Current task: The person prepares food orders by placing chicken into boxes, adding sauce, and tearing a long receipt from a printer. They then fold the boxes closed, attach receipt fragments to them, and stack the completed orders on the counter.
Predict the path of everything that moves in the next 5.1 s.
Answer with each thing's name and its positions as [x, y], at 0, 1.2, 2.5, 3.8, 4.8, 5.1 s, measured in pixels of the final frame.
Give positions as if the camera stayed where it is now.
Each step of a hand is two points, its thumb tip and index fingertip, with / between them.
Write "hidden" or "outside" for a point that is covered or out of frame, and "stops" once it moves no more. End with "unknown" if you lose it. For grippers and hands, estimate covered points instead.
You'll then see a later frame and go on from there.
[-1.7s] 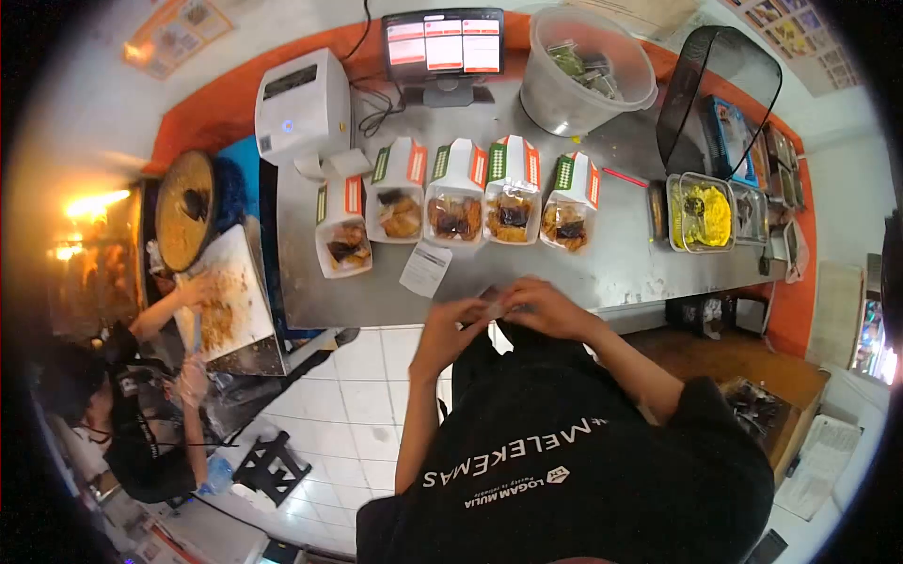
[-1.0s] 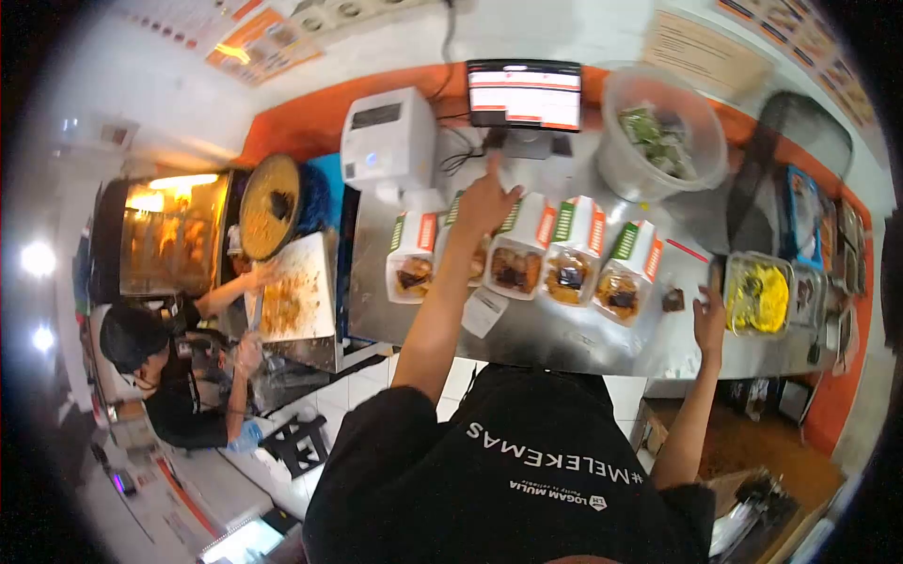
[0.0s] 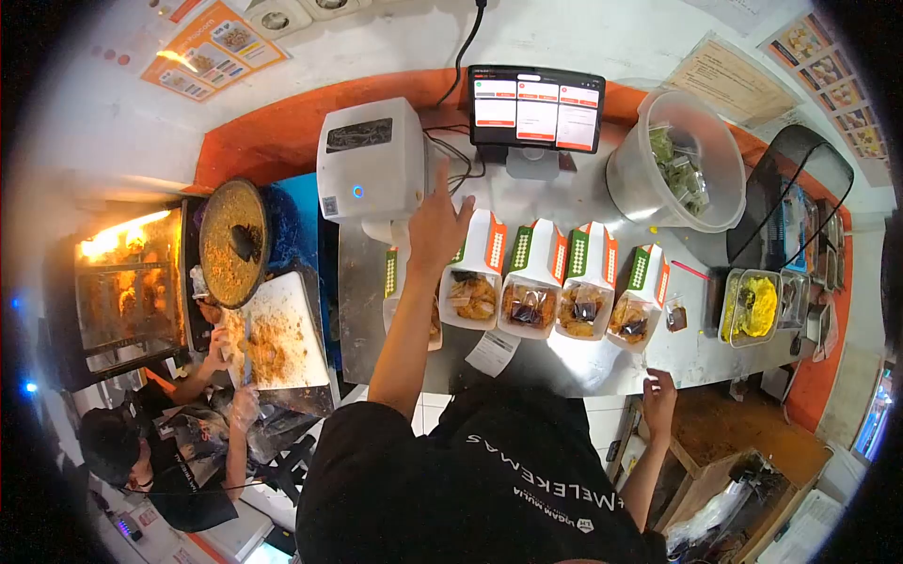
white takeaway chicken box: [636, 303] [647, 343] [635, 337] stops
long white receipt strip: hidden [386, 249] [386, 249] [390, 282] [460, 331] [463, 331]
left hand: [473, 197]/[443, 159] [632, 332]/[631, 318] [629, 343]/[616, 344] [361, 331]/[349, 297] [368, 221]/[374, 217] [389, 226]/[373, 218]
right hand: [649, 381]/[651, 371] [671, 355]/[683, 337] [657, 350]/[650, 343] [402, 347]/[403, 325] [500, 408]/[502, 398] [502, 407]/[504, 397]

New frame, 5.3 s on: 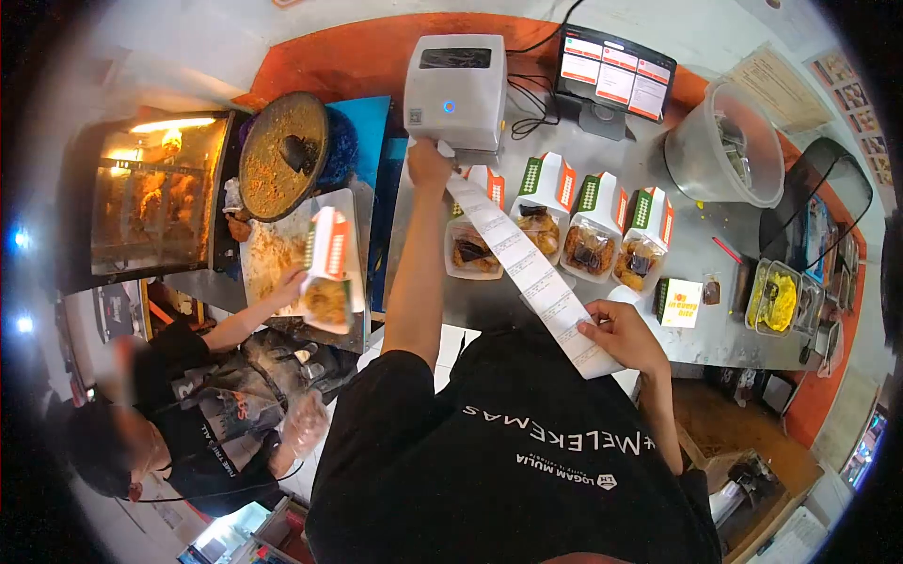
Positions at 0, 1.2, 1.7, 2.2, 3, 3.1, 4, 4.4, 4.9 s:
long white receipt strip: [525, 268] [752, 281] [766, 280] [758, 270] [738, 296] [730, 303] [710, 308] [721, 302] [729, 304]
left hand: [457, 157]/[437, 140] [740, 133]/[733, 118] [763, 160]/[768, 131] [761, 178]/[770, 143] [736, 225]/[737, 198] [719, 237]/[718, 211] [675, 244]/[668, 218] [714, 247]/[707, 219] [738, 276]/[730, 258]
right hand: [582, 327]/[582, 321] [775, 396]/[778, 383] [774, 400]/[780, 380] [772, 389]/[777, 370] [761, 396]/[766, 384] [761, 399]/[765, 385] [752, 401]/[755, 387] [753, 399]/[757, 385] [757, 391]/[761, 380]

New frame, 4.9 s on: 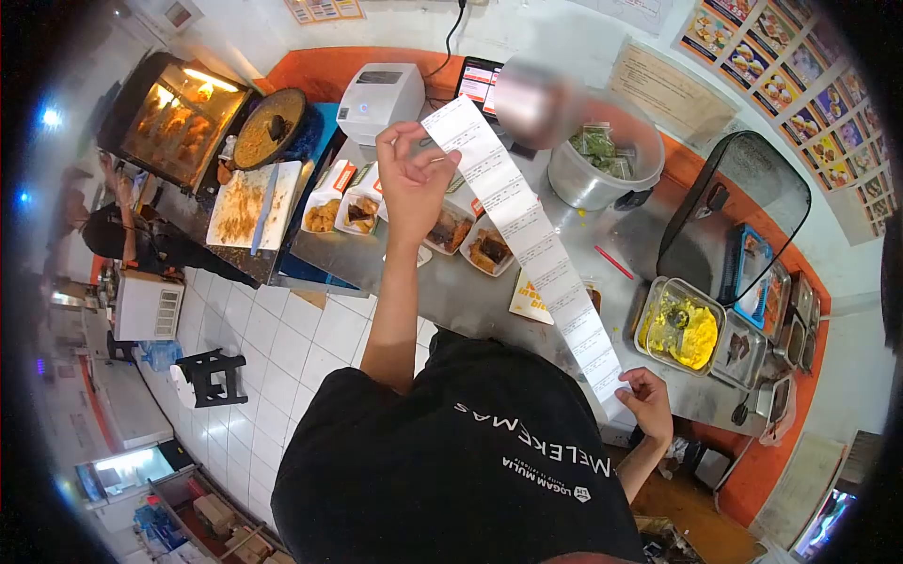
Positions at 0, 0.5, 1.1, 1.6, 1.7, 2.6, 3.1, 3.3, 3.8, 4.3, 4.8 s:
long white receipt strip: [540, 254] [539, 242] [552, 236] [555, 257] [555, 263] [538, 241] [534, 249] [543, 247] [576, 266] [561, 266] [589, 270]
left hand: [457, 157]/[417, 126] [449, 146]/[433, 127] [431, 93]/[416, 65] [437, 90]/[420, 60] [440, 90]/[425, 59] [416, 76]/[401, 40] [410, 92]/[393, 48] [425, 85]/[410, 37] [490, 89]/[473, 33] [469, 94]/[454, 40] [514, 97]/[501, 44]
right hand: [617, 393]/[622, 379] [621, 390]/[623, 374] [627, 388]/[620, 358] [619, 408]/[603, 364] [614, 416]/[594, 357] [578, 391]/[573, 322] [587, 362]/[583, 340] [589, 375]/[585, 354] [595, 405]/[585, 362] [593, 411]/[577, 352] [604, 412]/[597, 349]

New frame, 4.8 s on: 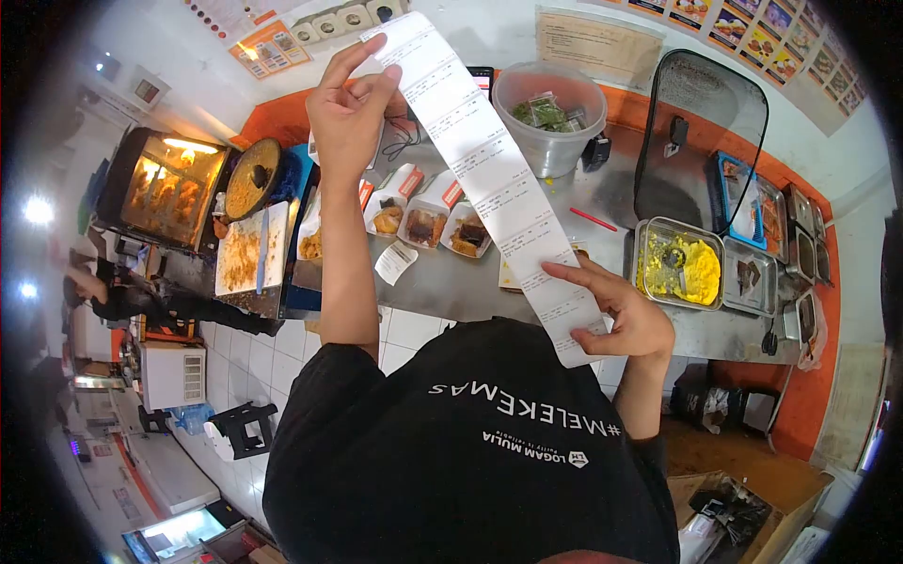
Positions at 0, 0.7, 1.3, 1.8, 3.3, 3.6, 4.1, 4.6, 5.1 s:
long white receipt strip: [504, 186] [523, 185] [519, 204] [537, 210] [595, 286] [584, 299] [603, 272] [596, 256] [596, 256]
small white receipt label: hidden hidden hidden hidden hidden hidden [515, 190] [595, 309] [573, 317]
left hand: [400, 74]/[383, 42] [435, 78]/[424, 43] [414, 74]/[399, 46] [436, 63]/[423, 36] [584, 300]/[587, 287] [574, 299]/[577, 293] [518, 186]/[516, 181] [538, 238]/[538, 224] [534, 295]/[543, 265]
right hand: [584, 336]/[550, 268] [590, 321]/[571, 248] [586, 341]/[579, 275] [603, 365]/[621, 300] [590, 300]/[594, 293] [580, 315]/[580, 304] [614, 283]/[612, 267] [587, 304]/[597, 294] [577, 314]/[571, 317]

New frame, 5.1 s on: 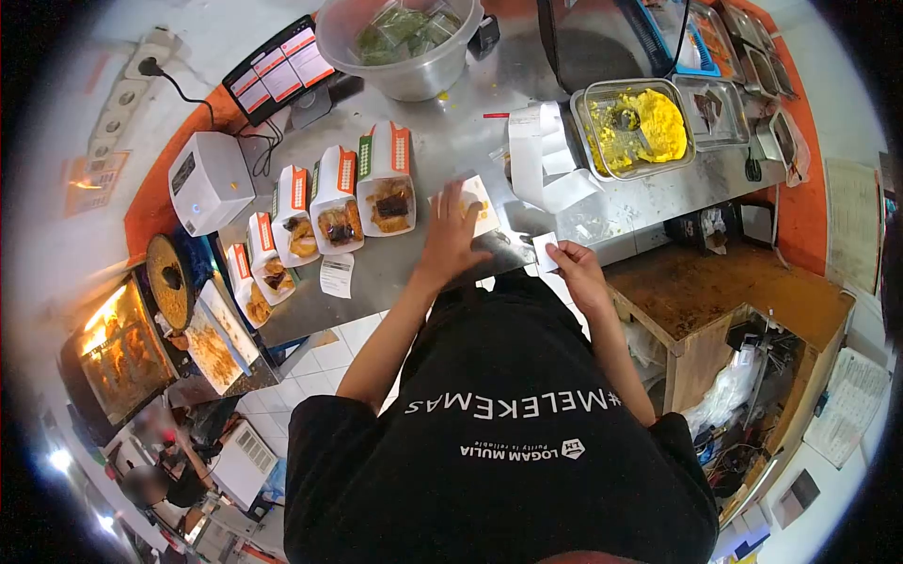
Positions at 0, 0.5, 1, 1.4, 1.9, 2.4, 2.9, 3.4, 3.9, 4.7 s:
white takeaway chicken box: [470, 209] [484, 223] [481, 250] [470, 228] stops
white takeaway chicken box: [387, 186] [387, 186] [387, 186] [388, 175] [414, 184] [415, 177] [413, 168] [405, 159] [400, 159] [401, 148]
small white receipt label: [546, 251] [502, 227] [484, 254] hidden hidden hidden hidden hidden hidden hidden
left hand: [492, 246]/[486, 213] [489, 240]/[461, 198] [479, 281]/[483, 222] [404, 196]/[385, 185] [371, 168]/[372, 164] [361, 183]/[362, 186] [378, 181]/[373, 179] [371, 166]/[384, 173] [372, 166]/[380, 170] [406, 174]/[382, 140]
right hand: [549, 247]/[544, 252] [508, 226]/[506, 226] [510, 252]/[531, 245] [437, 172]/[453, 173] [411, 152]/[439, 148] [443, 180]/[427, 149] [424, 174]/[437, 169] [419, 153]/[420, 157] [419, 152]/[416, 154] [438, 138]/[453, 127]

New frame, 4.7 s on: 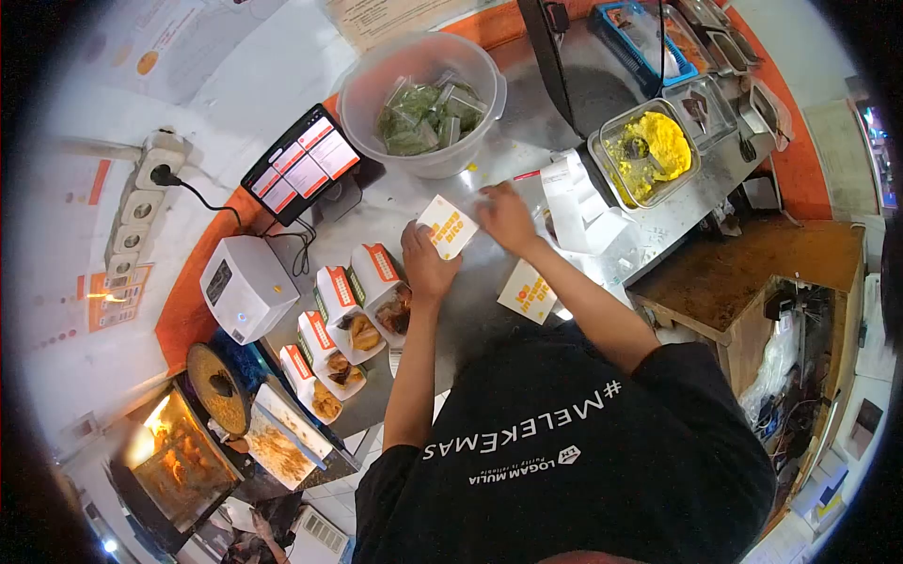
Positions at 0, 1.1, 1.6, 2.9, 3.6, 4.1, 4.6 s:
white takeaway chicken box: [446, 227] [462, 223] [444, 227] [535, 312] [526, 297] stops
long white receipt strip: [576, 204] [541, 199] [542, 189] [542, 189] [520, 230] [482, 245] [455, 216]
small white receipt label: hidden [476, 189] [524, 229] [538, 307] hidden hidden hidden
left hand: [458, 252]/[429, 225] [488, 207]/[481, 197] [475, 253]/[464, 219] [539, 329]/[533, 294] [509, 290]/[496, 264] [464, 250]/[461, 236] [394, 258]/[397, 259]
right hand: [483, 212]/[493, 198] [549, 205]/[552, 192] [527, 232]/[525, 238] [548, 320]/[572, 307] [497, 234]/[502, 222] [473, 245]/[466, 241] [464, 229]/[463, 218]

